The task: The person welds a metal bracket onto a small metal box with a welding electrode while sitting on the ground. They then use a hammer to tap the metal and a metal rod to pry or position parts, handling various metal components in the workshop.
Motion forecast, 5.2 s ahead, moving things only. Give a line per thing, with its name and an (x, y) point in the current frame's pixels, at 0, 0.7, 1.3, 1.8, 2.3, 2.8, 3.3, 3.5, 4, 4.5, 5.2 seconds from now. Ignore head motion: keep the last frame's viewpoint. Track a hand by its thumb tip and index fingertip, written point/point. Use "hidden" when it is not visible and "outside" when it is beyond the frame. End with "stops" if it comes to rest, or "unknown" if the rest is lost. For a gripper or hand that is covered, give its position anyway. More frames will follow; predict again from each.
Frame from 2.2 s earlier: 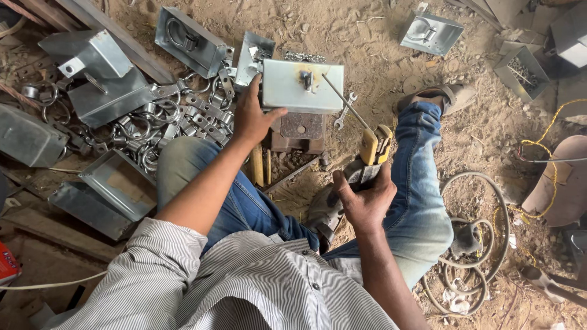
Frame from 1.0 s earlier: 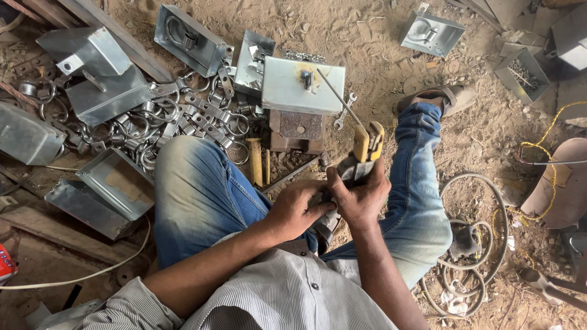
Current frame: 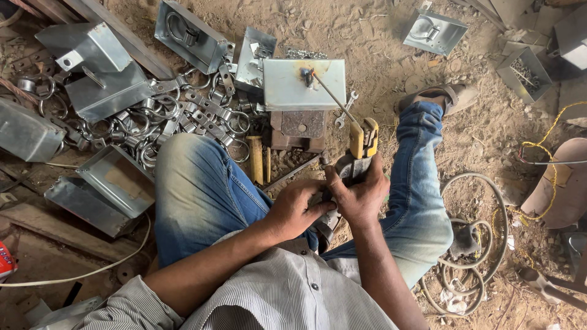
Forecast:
yellow welding electrode holder with rod: (360, 151) (361, 152) (362, 148) (397, 168) (424, 223) (418, 296) (420, 276) (422, 283) (382, 264) (420, 120) (389, 120)
left hand: (333, 206)/(332, 193) (334, 207)/(334, 187) (332, 205)/(332, 192) (317, 203)/(316, 193) (297, 230)/(285, 214) (301, 230)/(288, 211) (279, 236)/(260, 217) (263, 234)/(241, 219) (313, 263)/(287, 242) (268, 232)/(251, 211) (243, 218)/(239, 198)
right hand: (329, 168)/(354, 157) (330, 166)/(356, 157) (331, 168)/(356, 155) (356, 169)/(381, 160) (378, 181)/(400, 180) (369, 191)/(395, 193) (371, 183)/(403, 186) (370, 184)/(397, 188) (358, 186)/(380, 185) (396, 105)/(428, 103) (387, 129)/(403, 119)

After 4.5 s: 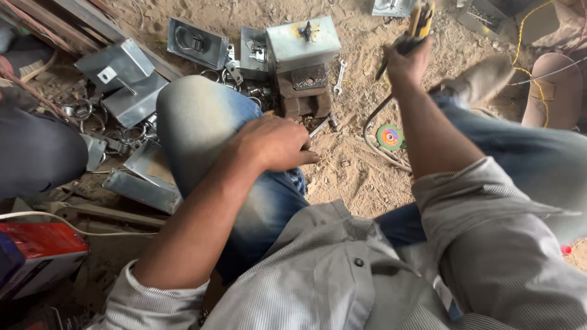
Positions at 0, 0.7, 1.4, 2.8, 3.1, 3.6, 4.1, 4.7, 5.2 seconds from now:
galvanized metal box with ring bracket: (304, 43) (304, 43) (304, 43) (304, 45) (317, 35) (330, 34) (320, 17) (293, 38) (295, 43)
yellow welding electrode holder with rod: (413, 33) (384, 68) (394, 121) (389, 91) stops
metal-handled hammer: (321, 126) (321, 126) (321, 126) (311, 126) (311, 124) (321, 115) (329, 119) (384, 13) outside
left hand: (318, 162)/(296, 156) (295, 152)/(285, 144) (261, 75)/(253, 80) (261, 43)/(270, 54) (289, 22)/(299, 39) (330, 12)/(324, 27) outside/(294, 15) (296, 8)/(281, 31) (307, 10)/(294, 30)
right hand: (386, 51)/(412, 41) (383, 83)/(394, 71) (390, 130)/(393, 132) (303, 137)/(307, 139) (308, 134)/(309, 135) (293, 150)/(293, 151) (317, 144)/(321, 140) (390, 86)/(386, 73) (383, 13)/(366, 38)

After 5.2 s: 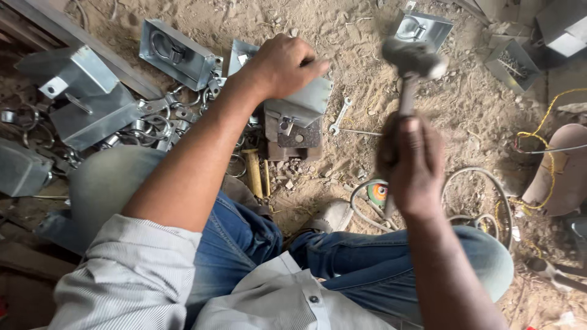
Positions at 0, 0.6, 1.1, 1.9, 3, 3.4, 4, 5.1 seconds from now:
galvanized metal box with ring bracket: (301, 99) (307, 92) (310, 92) (311, 90) (309, 94) (312, 89) (310, 92) (308, 83)
metal-handled hammer: (405, 105) (342, 89) (371, 93) (363, 73) (355, 60) (358, 73) (373, 96) (429, 174)
left hand: (325, 62)/(305, 77) (326, 58)/(308, 67) (331, 56)/(310, 69) (329, 61)/(307, 73) (324, 68)/(298, 83) (328, 57)/(304, 73) (324, 55)/(302, 73) (311, 73)/(254, 34)
right hand: (415, 123)/(386, 141) (362, 131)/(353, 154) (385, 134)/(368, 155) (378, 121)/(364, 142) (369, 111)/(357, 137) (374, 127)/(360, 146) (373, 140)/(359, 159) (369, 138)/(358, 161)

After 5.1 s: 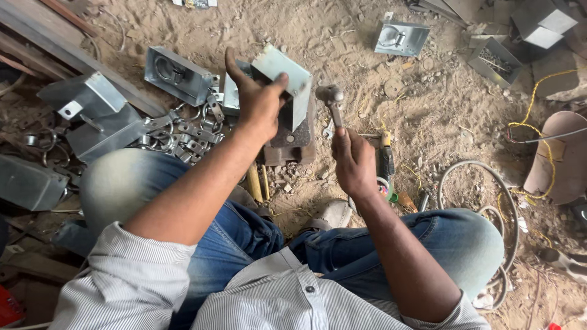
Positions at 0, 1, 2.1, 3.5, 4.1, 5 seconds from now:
metal-handled hammer: (337, 119) (336, 115) (338, 109) (326, 120) (321, 121) (332, 121)
left hand: (283, 76)/(230, 48) (288, 87)/(241, 66) (284, 84)/(241, 60) (285, 83)/(239, 62) (284, 83)/(239, 65) (289, 83)/(240, 65)
right hand: (342, 131)/(336, 153) (339, 127)/(337, 149) (343, 121)/(342, 142) (336, 132)/(335, 155) (330, 129)/(338, 154) (338, 128)/(346, 161)

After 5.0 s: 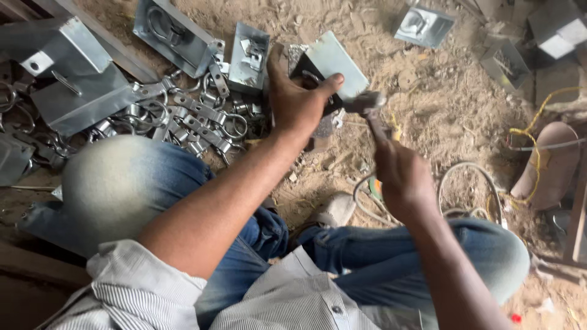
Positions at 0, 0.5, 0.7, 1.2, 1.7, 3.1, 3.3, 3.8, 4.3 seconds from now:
galvanized metal box with ring bracket: (330, 72) (336, 75) (336, 75) (337, 76) (333, 75) (333, 80) (333, 80) (335, 80) (338, 97)
metal-handled hammer: (376, 128) (395, 131) (378, 135) (389, 134) (380, 130) (379, 127) (382, 126) (385, 126) (394, 135)
left hand: (337, 79)/(278, 47) (344, 76)/(283, 49) (342, 81)/(282, 53) (346, 76)/(288, 49) (340, 79)/(283, 51) (334, 119)/(313, 91) (325, 130)/(299, 99) (309, 124)/(302, 116) (314, 98)/(310, 75)
right hand: (384, 138)/(382, 172) (404, 151)/(393, 175) (386, 149)/(382, 178) (396, 154)/(391, 154) (386, 149)/(381, 168) (381, 139)/(370, 163) (386, 139)/(373, 162) (389, 140)/(374, 162) (395, 143)/(376, 160)

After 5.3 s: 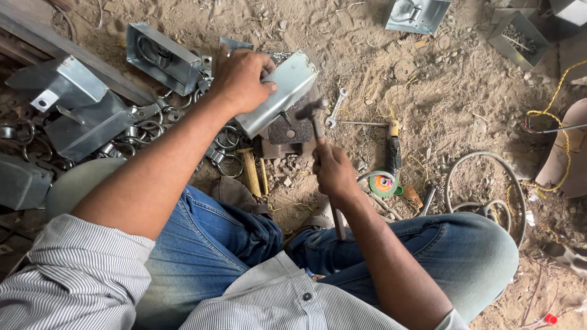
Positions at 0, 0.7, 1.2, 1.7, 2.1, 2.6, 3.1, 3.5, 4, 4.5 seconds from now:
galvanized metal box with ring bracket: (277, 93) (288, 98) (287, 97) (291, 100) (290, 105) (284, 101) (264, 66) (261, 95) (265, 96) (267, 96)
metal-handled hammer: (319, 134) (353, 115) (342, 114) (342, 103) (339, 110) (357, 118) (357, 117) (338, 124) (344, 122) (328, 128)
left hand: (279, 89)/(271, 79) (272, 110)/(274, 83) (277, 112)/(270, 88) (285, 115)/(272, 93) (292, 114)/(280, 95) (288, 66)/(278, 51) (270, 82)/(263, 85) (265, 138)/(256, 132) (265, 120)/(264, 137) (269, 113)/(268, 130)
right hand: (322, 141)/(316, 161) (355, 127)/(346, 147) (345, 128)/(338, 147) (346, 114)/(340, 136) (342, 119)/(340, 143) (360, 125)/(349, 149) (363, 127)/(351, 148) (342, 132)/(334, 156) (349, 136)/(337, 154) (331, 137)/(331, 158)

